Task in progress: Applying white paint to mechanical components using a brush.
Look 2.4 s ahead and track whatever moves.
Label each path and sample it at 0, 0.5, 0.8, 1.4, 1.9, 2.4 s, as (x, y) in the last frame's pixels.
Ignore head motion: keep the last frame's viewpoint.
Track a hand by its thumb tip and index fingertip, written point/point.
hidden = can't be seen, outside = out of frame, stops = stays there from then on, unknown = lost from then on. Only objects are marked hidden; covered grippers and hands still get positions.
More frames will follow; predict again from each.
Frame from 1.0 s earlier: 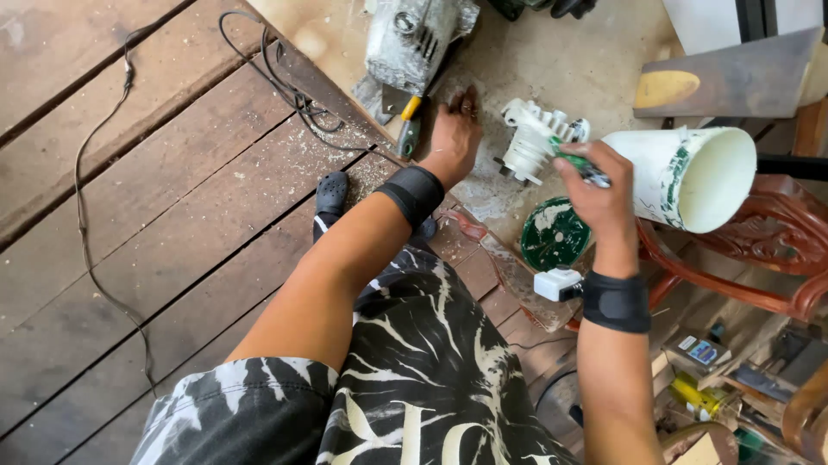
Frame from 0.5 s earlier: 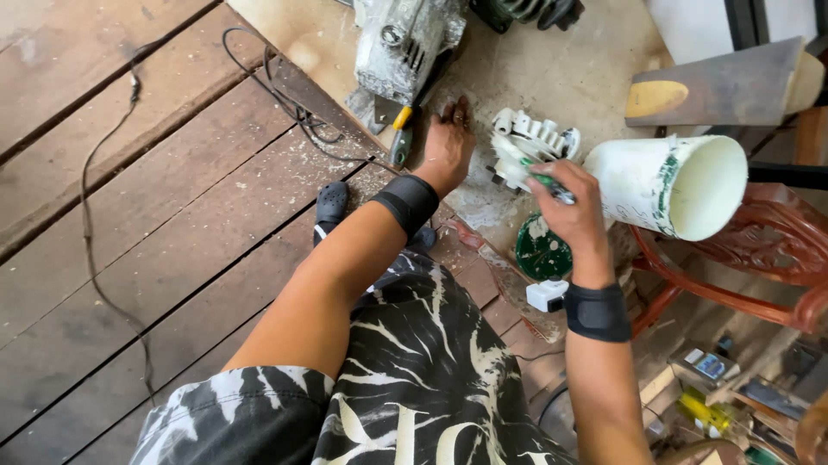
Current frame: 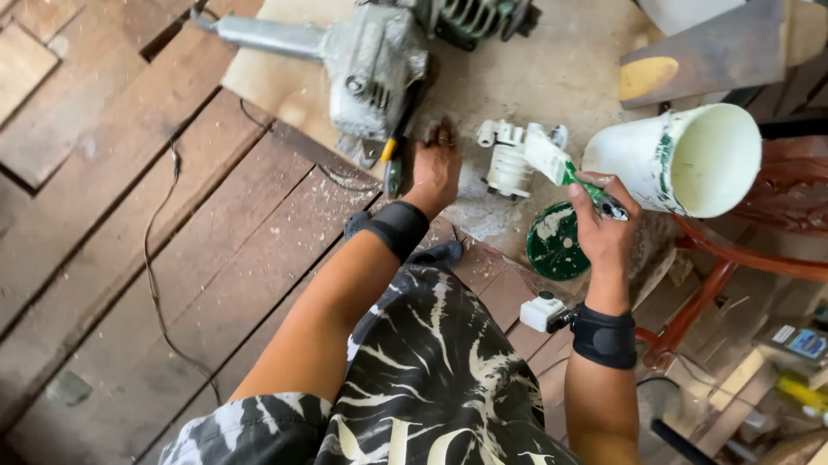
green-handled paintbrush: (569, 176) (565, 222) (591, 204) (602, 191) (620, 178) (620, 155)
left hand: (447, 170)/(448, 124) (449, 192)/(452, 133) (442, 182)/(450, 126) (450, 208)/(452, 153) (450, 206)/(459, 139) (456, 207)/(460, 143)
right hand: (572, 188)/(576, 179) (563, 221)/(570, 214) (591, 213)/(592, 205) (605, 196)/(606, 191) (627, 180)/(625, 175) (619, 146)/(625, 152)

